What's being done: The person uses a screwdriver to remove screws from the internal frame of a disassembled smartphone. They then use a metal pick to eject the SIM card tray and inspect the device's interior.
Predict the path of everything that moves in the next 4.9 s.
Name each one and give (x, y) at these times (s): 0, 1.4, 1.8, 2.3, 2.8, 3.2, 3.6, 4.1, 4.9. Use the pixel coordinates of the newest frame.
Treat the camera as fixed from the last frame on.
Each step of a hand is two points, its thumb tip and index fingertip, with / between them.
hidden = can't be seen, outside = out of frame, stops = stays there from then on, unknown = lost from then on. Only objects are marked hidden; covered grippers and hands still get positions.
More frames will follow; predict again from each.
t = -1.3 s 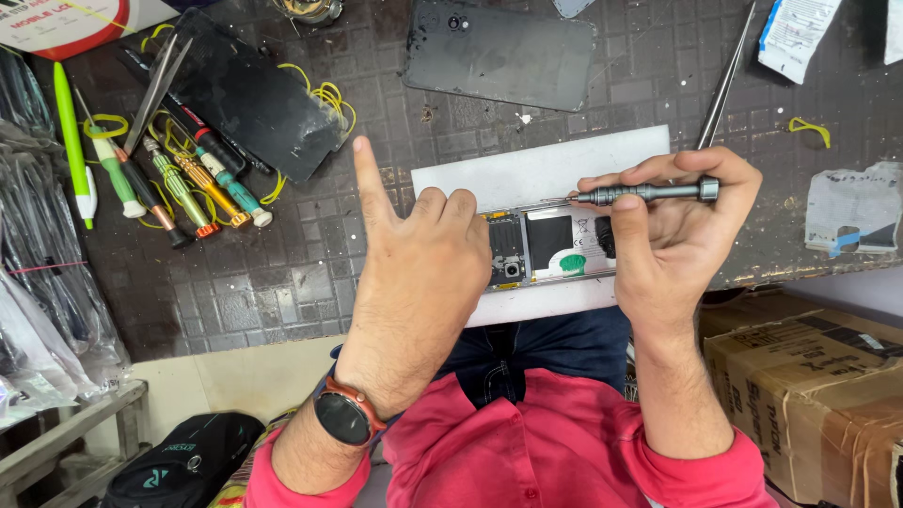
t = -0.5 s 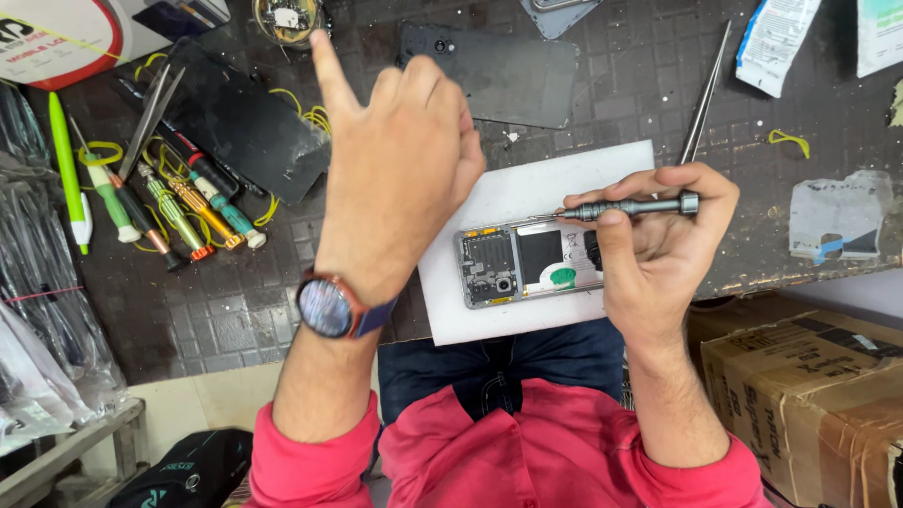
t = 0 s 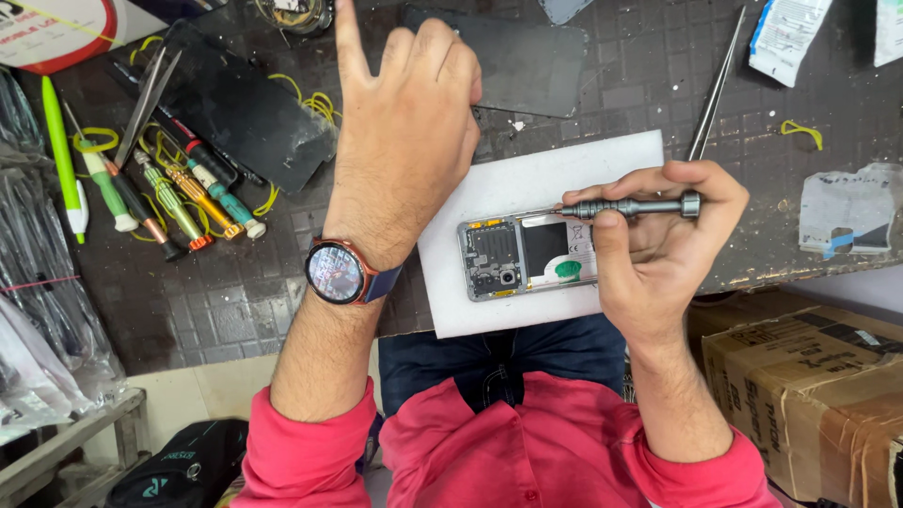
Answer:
gray metal precision screwdriver: (625, 207) (499, 309) (496, 288) (500, 291) (516, 285) (528, 281) (540, 276) (570, 256) (582, 285)
left hand: (460, 105)/(463, 88) (485, 307)/(469, 215) (492, 311)/(463, 215) (492, 312)/(463, 215) (493, 311)/(462, 212) (494, 312)/(464, 213) (488, 305)/(472, 231) (482, 291)/(473, 263) (463, 149)/(450, 152)
right hand: (608, 210)/(670, 184) (495, 328)/(465, 324) (523, 300)/(511, 286) (503, 308)/(498, 268) (509, 308)/(495, 276) (538, 317)/(497, 285) (530, 289)/(551, 253) (549, 271)/(592, 227) (555, 285)/(623, 256)

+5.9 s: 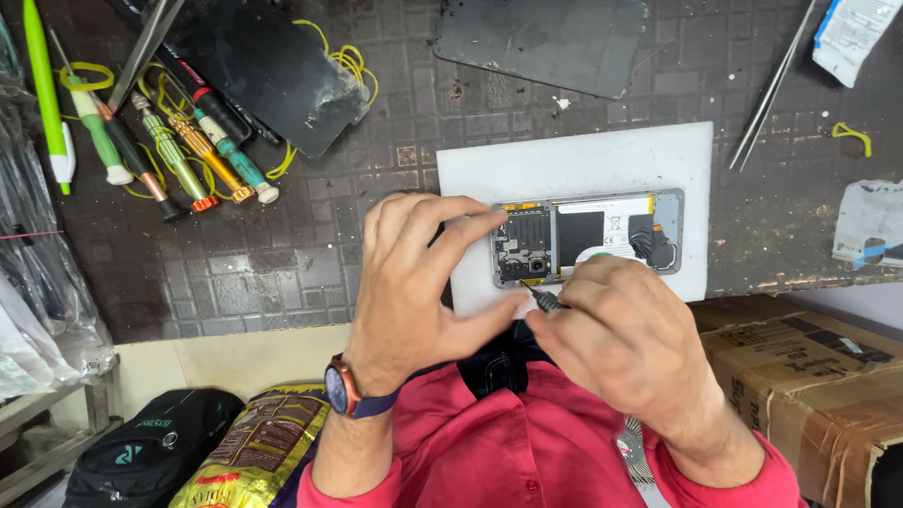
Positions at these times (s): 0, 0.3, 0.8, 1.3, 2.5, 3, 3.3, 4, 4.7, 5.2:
gray metal precision screwdriver: (549, 302) (541, 301) (543, 302) (545, 303) (554, 302) (558, 297) (594, 283) (641, 254) (582, 285) hidden
left hand: (516, 298)/(494, 219) (523, 325)/(498, 203) (522, 325)/(500, 206) (520, 329)/(497, 209) (522, 325)/(500, 206) (517, 312)/(499, 217) (505, 295)/(501, 280) (524, 120)/(534, 98) (503, 276)/(502, 189) (492, 293)/(505, 201)
right hand: (541, 317)/(569, 322) (545, 330)/(559, 313) (569, 331)/(556, 311) (565, 325)/(563, 302) (551, 320)/(559, 278) (559, 315)/(581, 284) (581, 291)/(627, 264) (622, 255)/(686, 238) (562, 295)/(617, 254) (513, 329)/(489, 302)

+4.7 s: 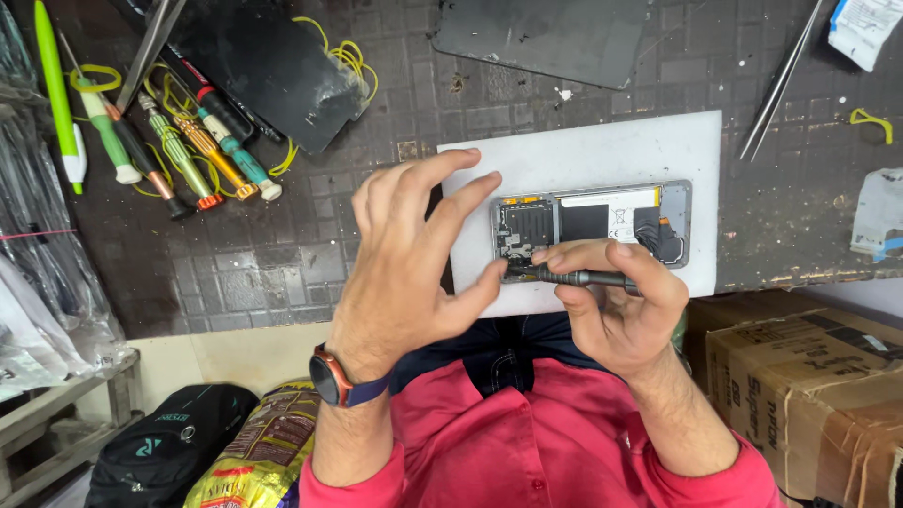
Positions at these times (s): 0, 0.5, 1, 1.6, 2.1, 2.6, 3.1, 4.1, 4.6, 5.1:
gray metal precision screwdriver: (581, 277) hidden hidden hidden (563, 263) (657, 200) (684, 201) (536, 300) (524, 303) (512, 306)
left hand: (500, 268)/(496, 178) (489, 285)/(501, 191) (505, 291)/(497, 191) (504, 291)/(499, 191) (502, 284)/(502, 235) (480, 238)/(490, 213) (534, 61)/(530, 31) (485, 289)/(493, 192) (490, 296)/(495, 191) (495, 296)/(494, 189)
right hand: (561, 287)/(617, 244) (509, 323)/(482, 296) (545, 333)/(523, 284) (527, 311)/(509, 279) (552, 281)/(587, 245) (653, 197)/(691, 179) (661, 202)/(753, 168) (516, 312)/(543, 295) (517, 346)/(504, 320) (524, 325)/(529, 289)

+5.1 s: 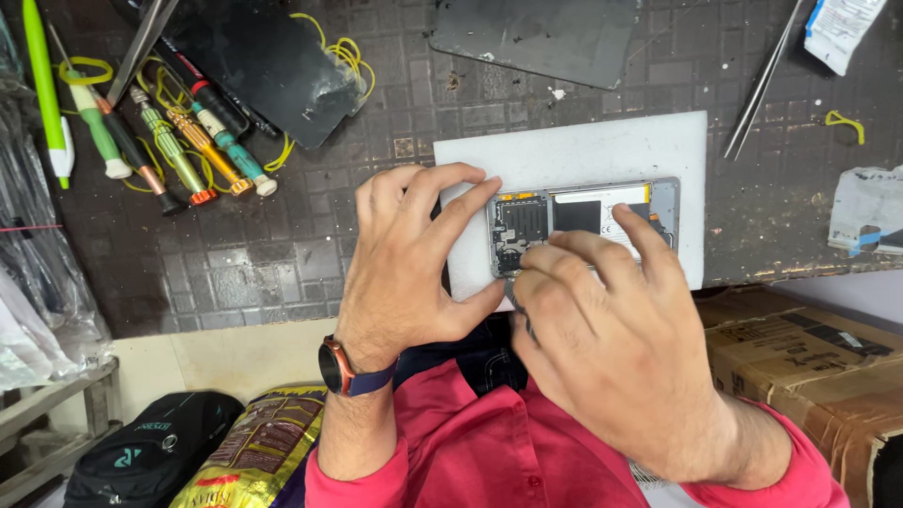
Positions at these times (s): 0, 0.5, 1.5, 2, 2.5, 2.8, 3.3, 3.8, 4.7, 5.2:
gray metal precision screwdriver: (514, 295) (514, 289) (516, 278) (598, 246) (764, 199) stops
left hand: (494, 289)/(495, 183) (498, 288)/(493, 183) (500, 292)/(493, 187) (507, 286)/(500, 259) (503, 280)/(499, 282) (507, 274)/(497, 272) (506, 265)/(490, 265) (509, 261)/(501, 256) (510, 264)/(493, 262) (508, 252)/(500, 249)
right hand: (525, 314)/(531, 277) (536, 322)/(527, 287) (540, 302)/(540, 281) (595, 257)/(624, 219) (751, 206)/(807, 192) (754, 207)/(812, 199) (754, 204)/(804, 193) stops

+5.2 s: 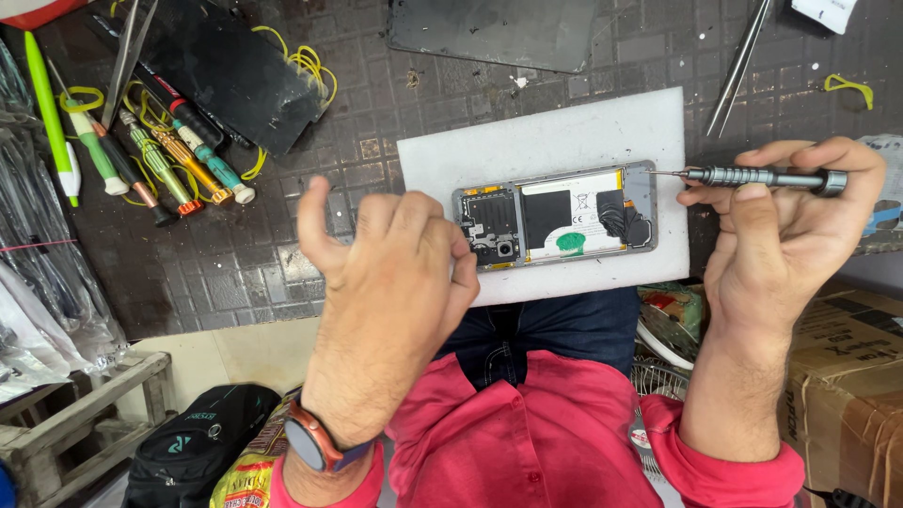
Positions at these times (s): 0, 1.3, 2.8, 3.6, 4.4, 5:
gray metal precision screwdriver: (756, 176) (787, 184) (504, 186) hidden (516, 185) (557, 174)
right hand: (747, 182)/(807, 166) (765, 190)/(872, 167) (500, 202)/(522, 184) (518, 208)/(515, 185) (532, 202)/(524, 175) (542, 185)/(558, 152)

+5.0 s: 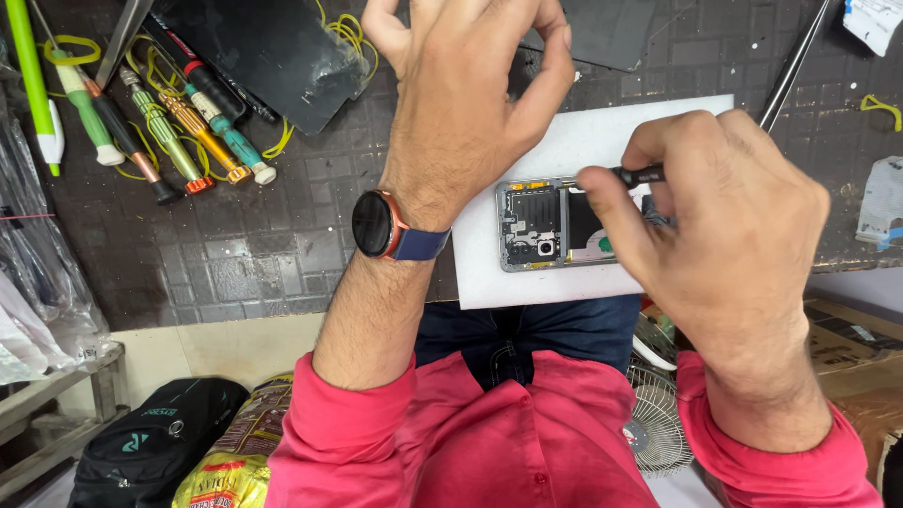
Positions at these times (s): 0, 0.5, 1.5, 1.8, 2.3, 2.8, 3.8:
gray metal precision screwdriver: (628, 176) (594, 194) (758, 131) (775, 114) (698, 145) (626, 172) (620, 169)
left hand: (564, 36)/(550, 39) (565, 39)/(551, 43) (604, 134)/(583, 122) (605, 141)/(592, 136) (563, 41)/outside (550, 51)/(544, 2) (558, 51)/(546, 5)
right hand: (606, 187)/(636, 154) (597, 199)/(615, 178) (717, 155)/(779, 120) (750, 140)/(808, 109) (675, 155)/(755, 110) (603, 180)/(664, 144) (573, 178)/(664, 126)

